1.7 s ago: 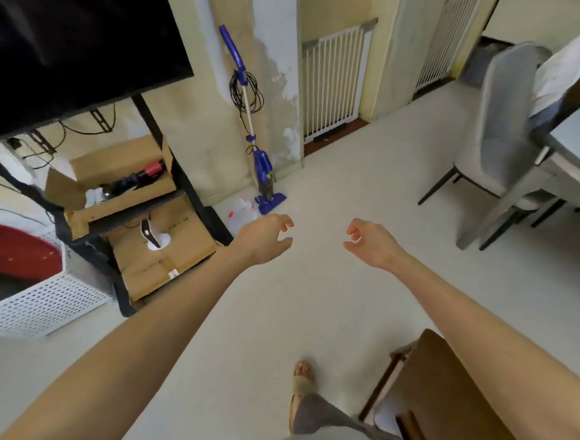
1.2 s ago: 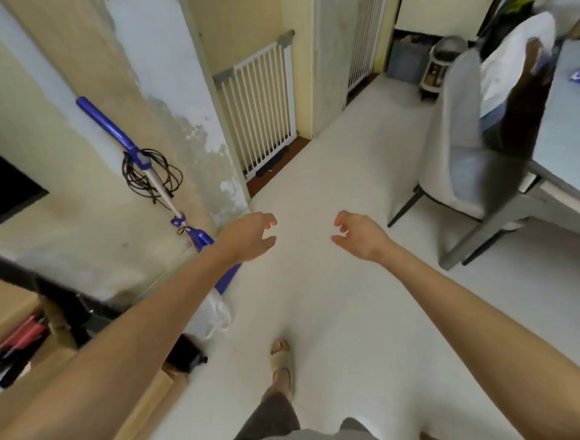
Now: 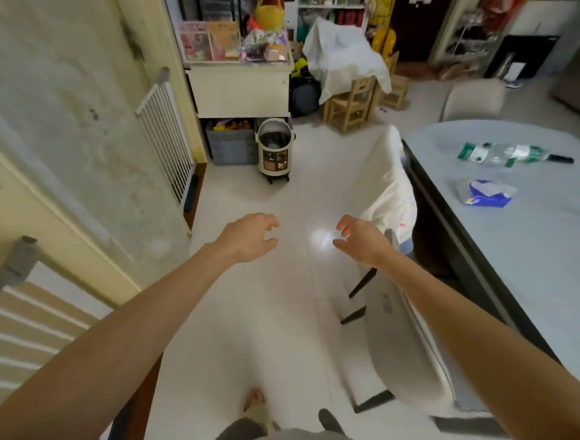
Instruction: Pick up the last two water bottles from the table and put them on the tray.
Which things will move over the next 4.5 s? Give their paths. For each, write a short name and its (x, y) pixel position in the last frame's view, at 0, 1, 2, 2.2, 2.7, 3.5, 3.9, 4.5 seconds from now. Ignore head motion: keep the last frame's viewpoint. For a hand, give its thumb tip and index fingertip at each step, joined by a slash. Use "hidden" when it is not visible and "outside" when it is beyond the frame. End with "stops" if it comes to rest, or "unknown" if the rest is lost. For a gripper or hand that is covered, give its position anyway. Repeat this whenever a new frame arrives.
clear water bottle with green cap and label: (524, 154) (524, 154) (524, 154) (514, 156) (505, 153) (472, 129) (413, 108) (309, 107)
clear water bottle with green cap and label: (484, 153) (484, 153) (484, 153) (478, 155) (471, 159) (458, 124) (387, 101) (283, 106)
left hand: (277, 237)/(277, 221) (394, 104)/(399, 104) (494, 132)/(514, 139) (499, 146)/(520, 157) (495, 148)/(511, 152) (478, 121)/(473, 132) (415, 98)/(409, 110) (305, 97)/(302, 114)
right hand: (333, 239)/(339, 228) (418, 122)/(425, 124) (480, 143)/(493, 155) (477, 149)/(488, 163) (472, 154)/(479, 166) (468, 120)/(466, 130) (398, 95)/(393, 109) (289, 99)/(284, 116)

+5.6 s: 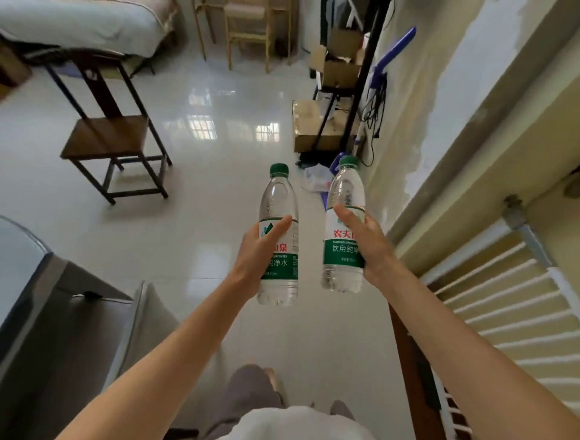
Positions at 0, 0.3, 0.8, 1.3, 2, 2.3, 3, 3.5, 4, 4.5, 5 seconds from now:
clear water bottle with green cap and label: (278, 238) (226, 143) (137, 71) (5, 60) outside outside outside outside outside outside outside
clear water bottle with green cap and label: (344, 228) (273, 137) (174, 62) (40, 44) outside outside outside outside outside outside outside
left hand: (289, 221)/(289, 227) (230, 125)/(233, 136) (136, 55)/(138, 64) outside/(4, 59) outside outside outside outside outside outside outside
right hand: (332, 209)/(332, 209) (257, 122)/(266, 127) (158, 51)/(166, 59) (20, 38)/(30, 48) outside outside outside outside outside outside outside

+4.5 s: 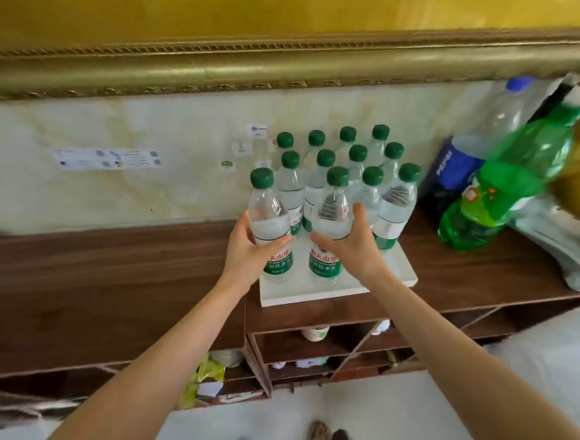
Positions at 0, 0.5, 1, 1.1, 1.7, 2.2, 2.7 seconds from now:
clear water bottle with green cap and label: (271, 227) (282, 229) (282, 230) (282, 229) (293, 223) stops
clear water bottle with green cap and label: (331, 227) (322, 232) (319, 231) (319, 226) (326, 218) stops
left hand: (292, 238)/(271, 212) (299, 245)/(283, 210) (296, 247)/(283, 210) (295, 249)/(281, 210) (301, 245)/(285, 213) (298, 246)/(285, 216) (298, 253)/(277, 221)
right hand: (309, 234)/(337, 204) (307, 247)/(327, 202) (324, 238)/(321, 181) (326, 233)/(326, 177) (328, 227)/(329, 169) (329, 224)/(336, 168) (346, 258)/(348, 260)

